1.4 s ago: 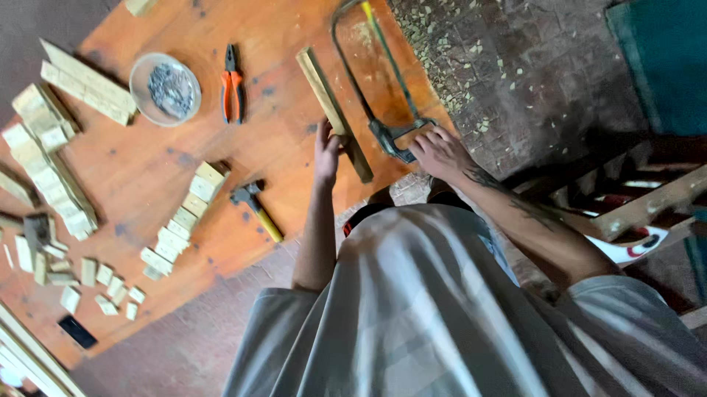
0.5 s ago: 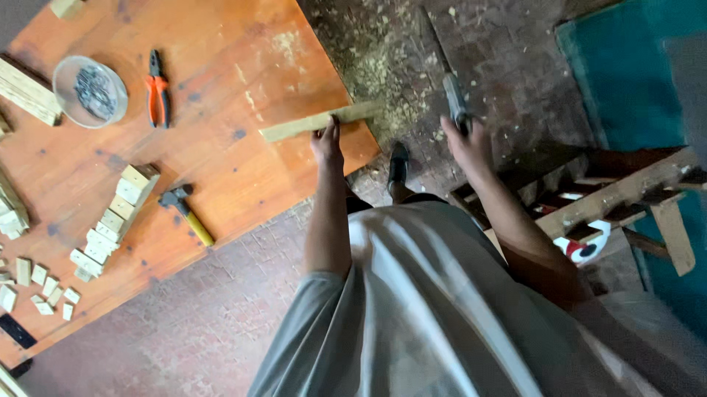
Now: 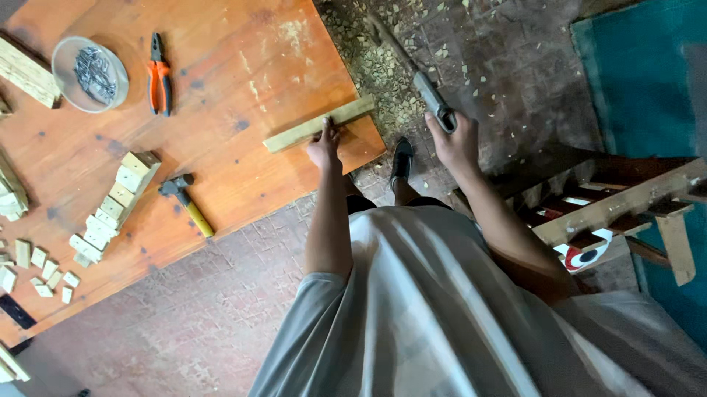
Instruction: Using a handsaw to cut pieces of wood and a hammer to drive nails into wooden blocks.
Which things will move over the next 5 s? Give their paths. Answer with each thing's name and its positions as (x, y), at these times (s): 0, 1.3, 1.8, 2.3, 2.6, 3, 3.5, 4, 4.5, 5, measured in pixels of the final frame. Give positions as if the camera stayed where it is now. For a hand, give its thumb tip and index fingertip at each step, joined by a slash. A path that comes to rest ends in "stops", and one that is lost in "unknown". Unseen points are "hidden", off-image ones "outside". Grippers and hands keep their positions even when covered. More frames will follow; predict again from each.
hacksaw with grey handle: (415, 73) (372, 74) (356, 74) (350, 69) (350, 71) (358, 72) (349, 62) (367, 67) stops
left hand: (321, 125)/(327, 131) (341, 74)/(311, 61) (341, 73)/(306, 59) (344, 80)/(309, 60) (347, 79)/(316, 61) (356, 118)/(353, 110) (347, 116)/(358, 111) (343, 117)/(360, 113) (343, 121)/(357, 115) (342, 118)/(354, 110)
right hand: (425, 115)/(435, 134) (389, 127)/(398, 136) (371, 127)/(384, 145) (366, 121)/(379, 141) (364, 123)/(374, 143) (375, 119)/(386, 138) (362, 109)/(367, 129) (382, 118)/(388, 138) (376, 108)/(383, 126) (376, 117)/(381, 137)

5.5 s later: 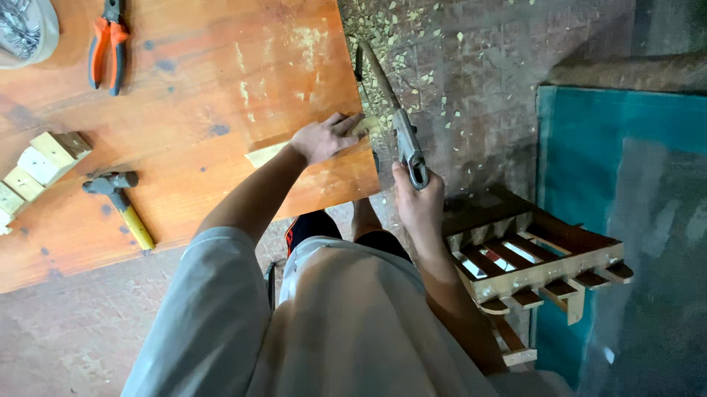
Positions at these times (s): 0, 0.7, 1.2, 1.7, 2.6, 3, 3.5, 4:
hacksaw with grey handle: (395, 109) (398, 109) (396, 118) (387, 95) (387, 83) (383, 83) (377, 74) (382, 91)
left hand: (338, 147)/(354, 139) (338, 147)/(356, 141) (338, 147)/(356, 139) (337, 143)/(355, 137) (341, 146)/(342, 150) (348, 147)/(361, 144) (355, 112)/(346, 111) (349, 110)/(344, 117)
right hand: (393, 165)/(395, 190) (398, 165)/(398, 190) (393, 177)/(398, 204) (387, 145)/(389, 170) (388, 132)/(384, 146) (381, 128)/(389, 138) (377, 125)/(380, 139) (386, 145)/(387, 161)

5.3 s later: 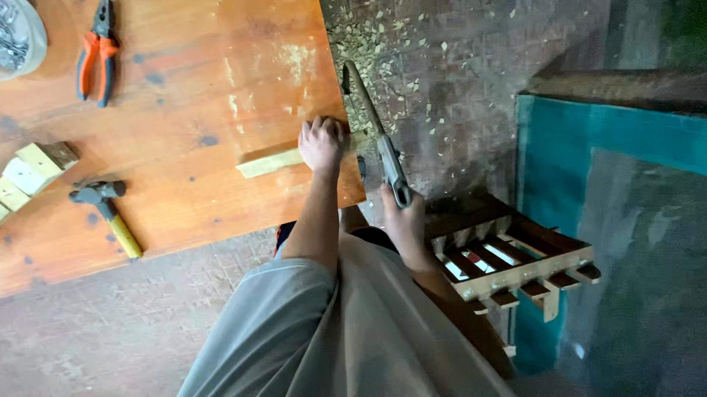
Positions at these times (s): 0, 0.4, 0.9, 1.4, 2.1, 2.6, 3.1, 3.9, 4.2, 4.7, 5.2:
hacksaw with grey handle: (379, 131) (363, 99) (375, 124) (362, 89) (382, 120) (363, 93) (384, 137) (373, 110) (391, 148) (387, 143) (375, 114)
left hand: (336, 124)/(332, 130) (336, 121)/(335, 130) (325, 116)/(329, 131) stops
right hand: (383, 187)/(386, 202) (363, 145)/(366, 156) (374, 178)/(376, 196) (363, 132)/(368, 144) (382, 172)/(379, 185) (365, 142)/(372, 151) (387, 188)/(386, 200) (366, 160)/(373, 168) (390, 204)/(392, 222) (393, 201)/(394, 218) (376, 167)/(380, 181)

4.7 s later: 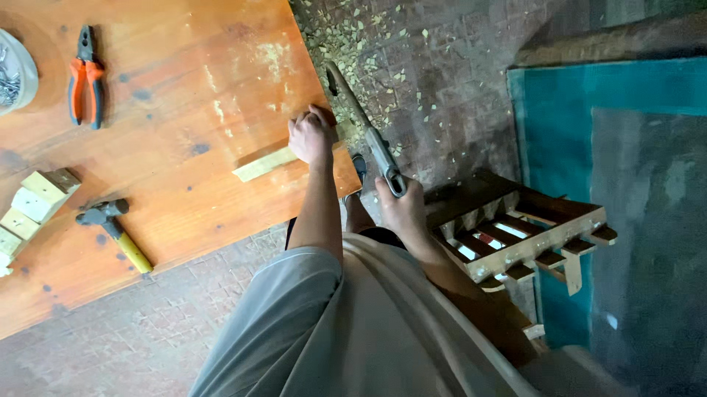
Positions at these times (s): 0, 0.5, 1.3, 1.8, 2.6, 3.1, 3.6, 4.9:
hacksaw with grey handle: (368, 126) (354, 100) (352, 98) (356, 103) (360, 131) (346, 101) (362, 115) (361, 105)
long pale wooden strip: (295, 152) (296, 152) (294, 151) (294, 150) (299, 163) (300, 169) (296, 158) (292, 150)
left hand: (312, 109)/(319, 124) (312, 110)/(317, 123) (312, 108)/(318, 123) (311, 107)/(319, 122) (320, 122)/(323, 138) (312, 125)/(319, 136) (317, 126)/(322, 138) (309, 117)/(315, 127)
right hand: (382, 182)/(386, 199) (363, 153)/(369, 167) (356, 144)/(362, 158) (364, 152)/(370, 166) (371, 185)/(378, 204) (354, 135)/(359, 141) (366, 164)/(379, 169) (358, 155)/(370, 159)

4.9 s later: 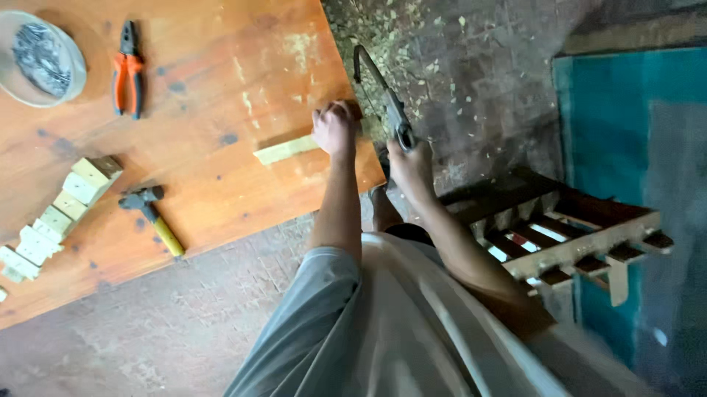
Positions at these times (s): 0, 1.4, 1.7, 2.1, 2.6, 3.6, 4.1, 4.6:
hacksaw with grey handle: (388, 94) (364, 88) (370, 69) (418, 61) (458, 132) (395, 92) (391, 97) (387, 97)
left hand: (334, 107)/(340, 117) (332, 106)/(340, 119) (334, 104)/(342, 117) (335, 102)/(343, 115) (365, 128)/(342, 116) (345, 94)/(335, 106) (346, 94)/(331, 102) (340, 93)/(335, 104)
right hand: (382, 146)/(395, 151) (376, 138)/(376, 150) (367, 118)/(369, 132) (409, 104)/(418, 110) (455, 172)/(459, 173) (399, 151)/(406, 169) (394, 156)/(400, 176) (393, 156)/(397, 174)

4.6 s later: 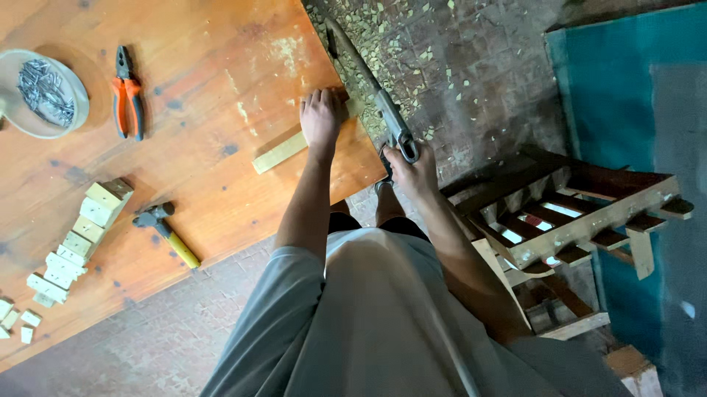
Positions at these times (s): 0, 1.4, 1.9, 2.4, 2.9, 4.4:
hacksaw with grey handle: (377, 88) (378, 87) (365, 71) (367, 93) (365, 81) (376, 96)
right hand: (389, 147)/(396, 165) (387, 143)/(394, 160) (372, 118)/(379, 140) (380, 154)/(385, 171) (385, 133)/(388, 151) (390, 151)/(392, 172)

